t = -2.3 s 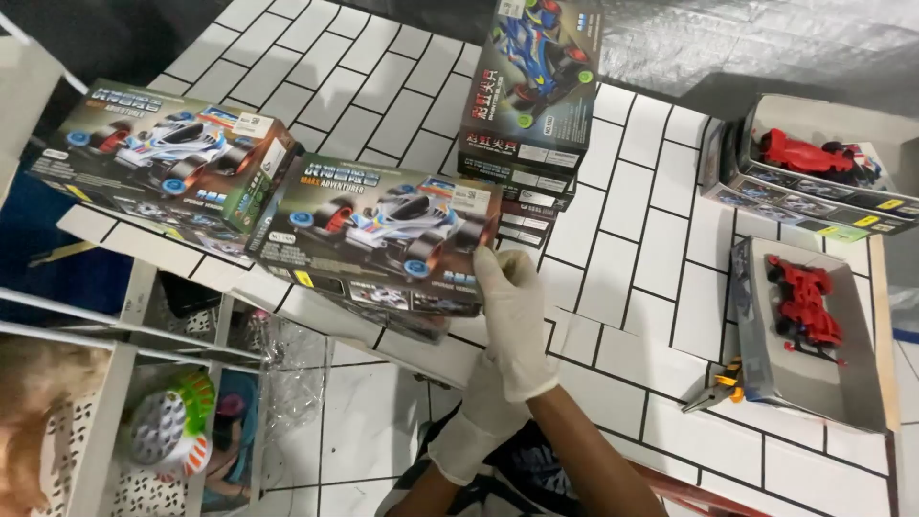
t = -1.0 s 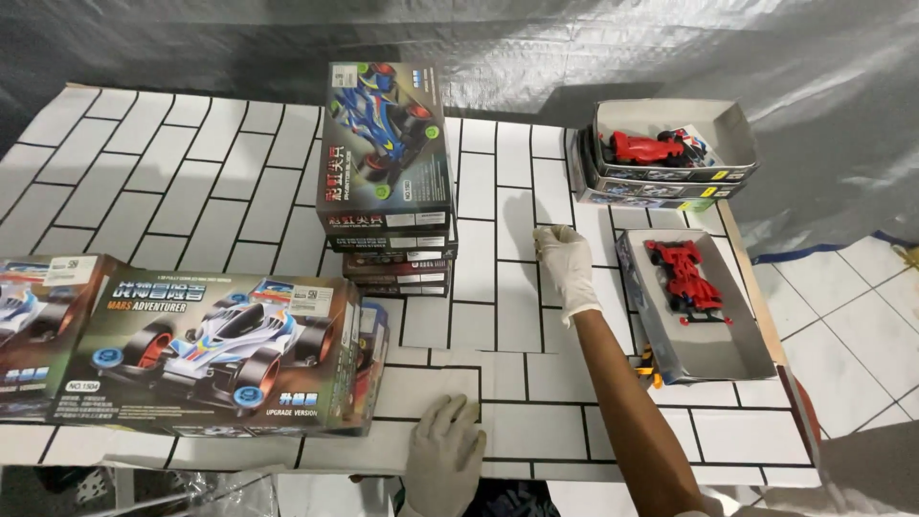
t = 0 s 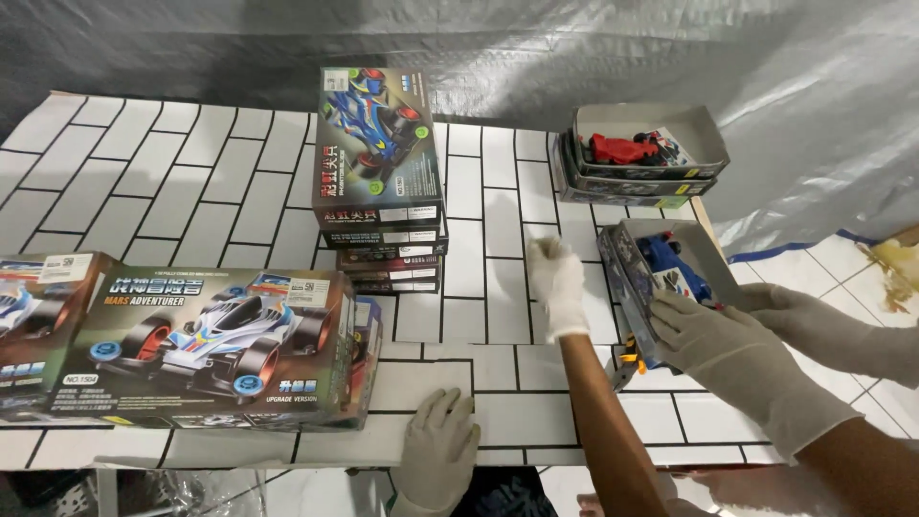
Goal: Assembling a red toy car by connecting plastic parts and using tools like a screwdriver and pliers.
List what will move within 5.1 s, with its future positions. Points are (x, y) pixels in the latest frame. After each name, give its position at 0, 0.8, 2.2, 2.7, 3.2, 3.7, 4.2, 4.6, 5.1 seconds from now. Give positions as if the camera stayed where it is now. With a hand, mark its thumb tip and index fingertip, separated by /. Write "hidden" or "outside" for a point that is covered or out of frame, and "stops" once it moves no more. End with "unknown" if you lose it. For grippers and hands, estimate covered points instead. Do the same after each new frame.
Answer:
red toy car body shell: (620, 149) (602, 152) (516, 170) (521, 170) (529, 199) (532, 230) (539, 184) (540, 311) (509, 384)
black toy car chassis: hidden (628, 155) (547, 172) (551, 171) (560, 202) (565, 229) (576, 180) (576, 315) (532, 388)
open grey box tray for the red car kit: (650, 141) (634, 138) (545, 160) (549, 159) (562, 187) (565, 217) (568, 169) (568, 299) (519, 368)
open box with blue car and yellow label: (639, 182) (635, 188) (545, 207) (549, 205) (564, 234) (572, 268) (567, 205) stops
open box with blue car and sticker sheet on top: (672, 280) (672, 280) (692, 272) (678, 163) stops
left hand: (471, 426)/(471, 406) (468, 429)/(471, 407) (512, 223)/(461, 198) (495, 218)/(458, 197) (512, 215)/(474, 208) (528, 274)/(478, 236) (526, 237)/(471, 204) (467, 356)/(446, 318) (501, 407)/(501, 368)
right hand: (533, 245)/(535, 243) (559, 189)/(562, 187) (647, 333)/(701, 309) (644, 215)/(681, 182) (626, 216)/(627, 215) (630, 230)/(637, 235) (658, 179)/(659, 180) (664, 335)/(665, 353) (531, 340)/(551, 360)

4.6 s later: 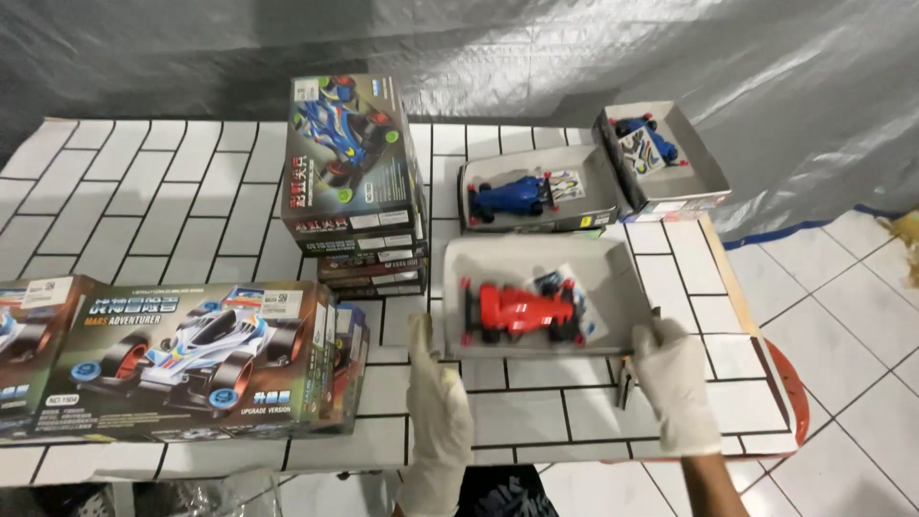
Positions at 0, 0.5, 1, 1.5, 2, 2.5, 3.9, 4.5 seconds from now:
red toy car body shell: (520, 310) (491, 386) (492, 385) (493, 386) (490, 385) (485, 380) (472, 344) (476, 342)
black toy car chassis: (557, 313) (513, 390) (514, 385) (513, 385) (511, 384) (504, 378) (468, 351) (472, 349)
open grey box tray for the red car kit: (546, 297) (499, 370) stops
left hand: (433, 363)/(416, 324) (481, 410)/(480, 371) (484, 410)/(480, 373) (479, 413)/(478, 377) (485, 410)/(477, 377) (490, 407)/(481, 377) (489, 346)/(482, 344) (490, 333)/(479, 331)
right hand: (644, 330)/(647, 349) (512, 341)/(535, 359) (519, 350)/(527, 352) (514, 425)/(531, 414) (495, 355)/(498, 345) (538, 367)/(538, 356) (514, 377)/(506, 374) (498, 367)/(492, 357)

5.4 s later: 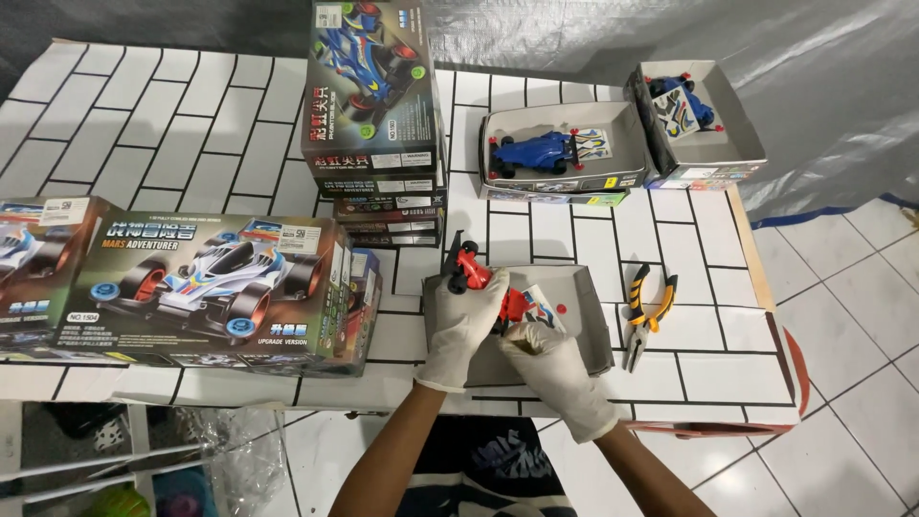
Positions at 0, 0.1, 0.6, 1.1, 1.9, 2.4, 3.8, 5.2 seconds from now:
red toy car body shell: (492, 290) (486, 286) (483, 291) (493, 294) (544, 288) (530, 331) (527, 409) (543, 387)
black toy car chassis: (484, 294) (479, 292) (475, 301) (479, 303) (492, 312) (477, 308) stops
left hand: (497, 279)/(481, 271) (497, 274)/(480, 264) (496, 269)/(478, 275) (490, 273)/(471, 270) (487, 339)/(449, 354) (544, 355)/(534, 320) (554, 451)/(522, 378) (526, 377)/(533, 368)
right hand: (502, 344)/(501, 340) (505, 338)/(506, 328) (510, 317)/(514, 315) (497, 331)/(512, 293) (555, 297)/(573, 275) (549, 347)/(554, 290) (534, 385)/(541, 420) (553, 382)/(552, 383)

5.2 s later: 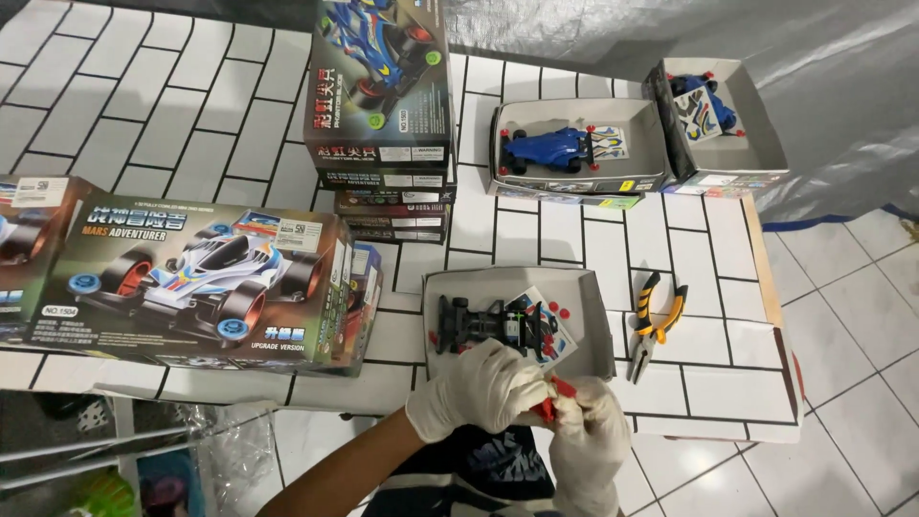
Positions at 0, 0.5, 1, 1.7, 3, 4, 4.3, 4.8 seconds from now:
red toy car body shell: (549, 399) (540, 409) (531, 432) (528, 357) (550, 311) stops
black toy car chassis: (492, 326) (492, 326) (492, 326) (492, 326) (500, 342) (502, 334) (501, 309) (520, 305)
left hand: (535, 393)/(542, 381) (569, 462)/(537, 382) (518, 415)/(500, 428) (559, 366)/(532, 302) (485, 359)/(480, 320) (477, 326)/(444, 357) (459, 315)/(466, 327) (496, 329)/(485, 326)
right hand: (563, 399)/(559, 397) (533, 422)/(543, 422) (539, 435)/(531, 438) (540, 390)/(553, 311) (525, 313)/(536, 280) (509, 338)/(511, 332) (522, 331)/(531, 309) (499, 347)/(503, 335)

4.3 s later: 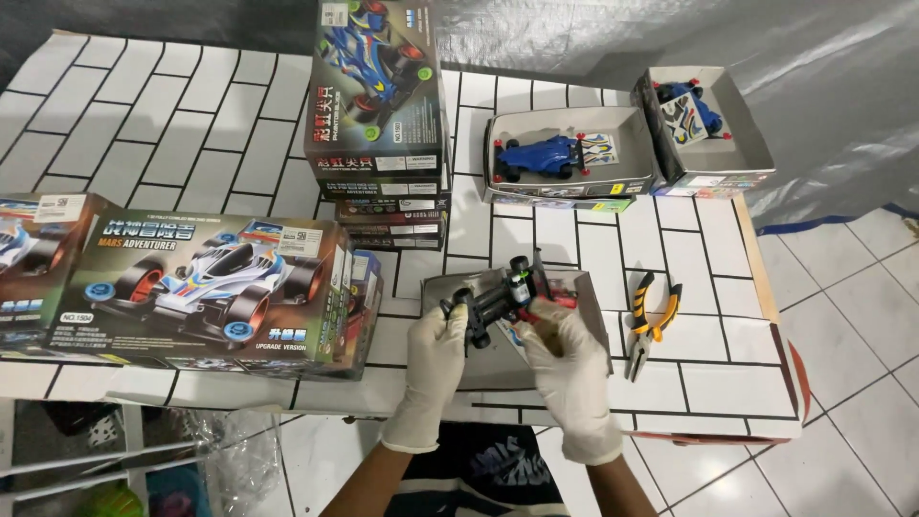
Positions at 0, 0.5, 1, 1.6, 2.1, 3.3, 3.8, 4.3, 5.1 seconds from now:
black toy car chassis: (492, 303) (511, 299) (499, 298) (459, 284) (463, 293) (492, 317) (500, 321) (486, 330) (474, 319)
left hand: (457, 315)/(464, 328) (492, 329)/(483, 326) (496, 323)/(499, 297) (452, 321)/(448, 295) (459, 333)/(473, 285) (491, 329)/(487, 323) (514, 345)/(503, 326) (394, 350)/(416, 322) (546, 343)/(551, 340)
right hand: (516, 327)/(525, 306) (495, 344)/(498, 331) (480, 342)/(477, 335) (518, 336)/(513, 333) (511, 342)/(509, 356) (512, 343)/(507, 336) (516, 347)/(509, 346) (510, 336)/(513, 322) (557, 353)/(562, 340)

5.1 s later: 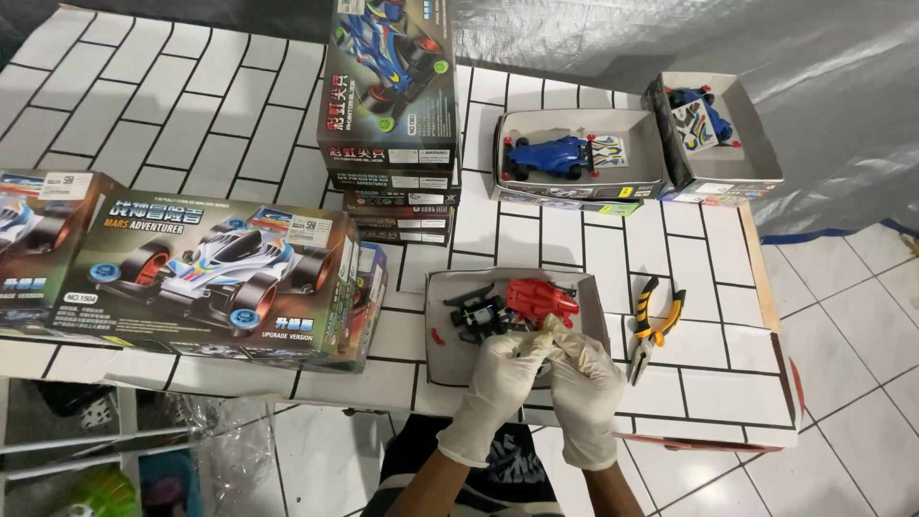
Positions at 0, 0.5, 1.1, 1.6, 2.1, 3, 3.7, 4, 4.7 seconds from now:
black toy car chassis: (484, 320) (484, 320) (484, 320) (484, 320) (484, 320) (484, 320) (483, 324) (495, 331) (493, 371)
left hand: (550, 342)/(556, 339) (575, 355)/(568, 363) (518, 383)/(531, 346) (457, 310)/(467, 294) (524, 334)/(530, 313) (527, 337)/(515, 332) (466, 313)/(460, 302) (473, 325)/(468, 309) (495, 334)/(478, 362)
right hand: (560, 352)/(565, 340) (566, 329)/(572, 308) (509, 397)/(514, 392) (578, 354)/(565, 358) (531, 352)/(548, 336) (581, 338)/(580, 303) (493, 343)/(493, 342) (519, 306)/(518, 293) (510, 344)/(508, 332)

